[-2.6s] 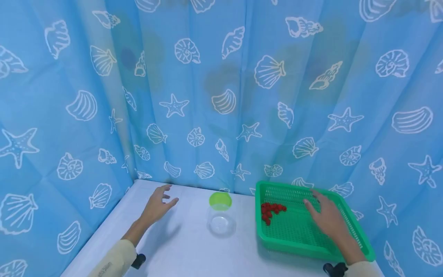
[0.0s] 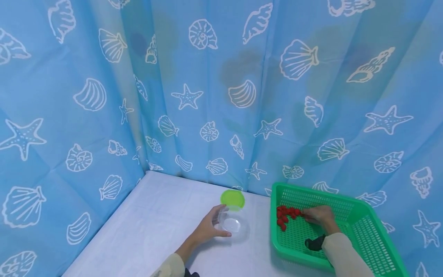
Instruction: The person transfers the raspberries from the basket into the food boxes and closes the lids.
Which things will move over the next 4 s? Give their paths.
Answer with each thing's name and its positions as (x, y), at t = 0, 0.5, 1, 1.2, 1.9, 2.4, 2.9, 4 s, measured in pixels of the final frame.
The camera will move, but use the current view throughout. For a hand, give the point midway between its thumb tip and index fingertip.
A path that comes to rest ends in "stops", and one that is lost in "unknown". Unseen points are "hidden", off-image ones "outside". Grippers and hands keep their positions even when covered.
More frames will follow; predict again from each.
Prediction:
red raspberry: hidden (301, 212) (299, 200) (292, 195) (261, 188) (246, 195) (233, 203) (225, 215)
right hand: (305, 208) (304, 206) (300, 194) (294, 190) (264, 184) (248, 192) (235, 200) (226, 213)

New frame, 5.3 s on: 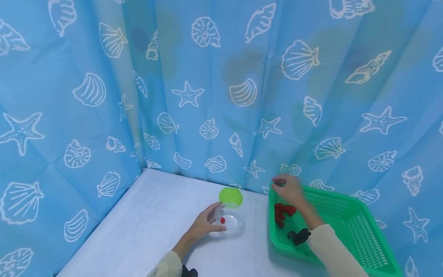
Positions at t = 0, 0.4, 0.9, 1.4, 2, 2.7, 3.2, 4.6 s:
red raspberry: hidden hidden (294, 209) (294, 209) (295, 208) (295, 199) (284, 188) (231, 208)
right hand: (272, 181) (293, 192) (298, 205) (296, 207) (297, 205) (294, 196) (285, 185) (232, 205)

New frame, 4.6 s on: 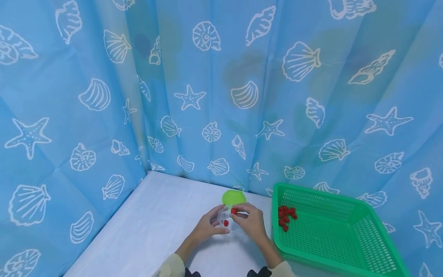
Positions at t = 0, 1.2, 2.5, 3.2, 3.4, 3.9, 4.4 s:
red raspberry: (234, 211) (231, 219) (238, 226) stops
right hand: (235, 207) (230, 217) (292, 189) (298, 205) stops

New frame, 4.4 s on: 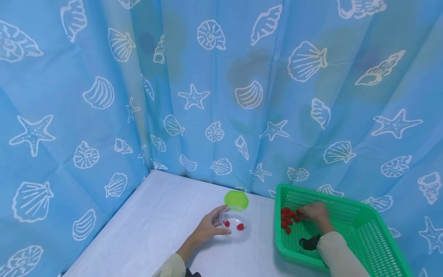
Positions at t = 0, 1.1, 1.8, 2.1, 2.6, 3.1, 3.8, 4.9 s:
red raspberry: hidden (290, 190) (270, 189) (269, 187) (270, 188) (256, 196) (233, 212) (231, 221)

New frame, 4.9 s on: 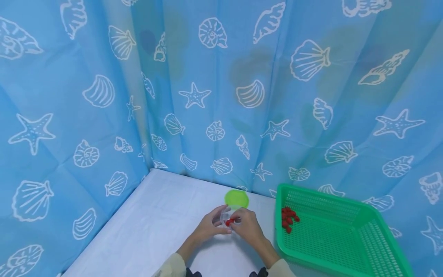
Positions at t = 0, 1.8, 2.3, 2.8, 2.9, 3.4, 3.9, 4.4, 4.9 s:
red raspberry: (232, 221) (236, 235) stops
red raspberry: hidden (294, 215) (294, 215) (294, 214) (294, 214) (298, 214) (300, 204) (290, 192) (273, 190)
right hand: (233, 218) (297, 205) (295, 209) (295, 210) (295, 210) (298, 208) (300, 200) (290, 189) (272, 188)

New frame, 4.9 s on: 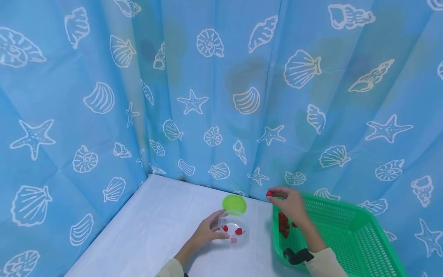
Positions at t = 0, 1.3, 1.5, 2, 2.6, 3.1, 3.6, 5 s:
red raspberry: (269, 194) (233, 221) (232, 221) (232, 224) (232, 225) (230, 230) stops
right hand: (269, 192) (234, 216) (233, 217) (231, 220) (232, 220) (256, 183) (284, 185) (290, 212)

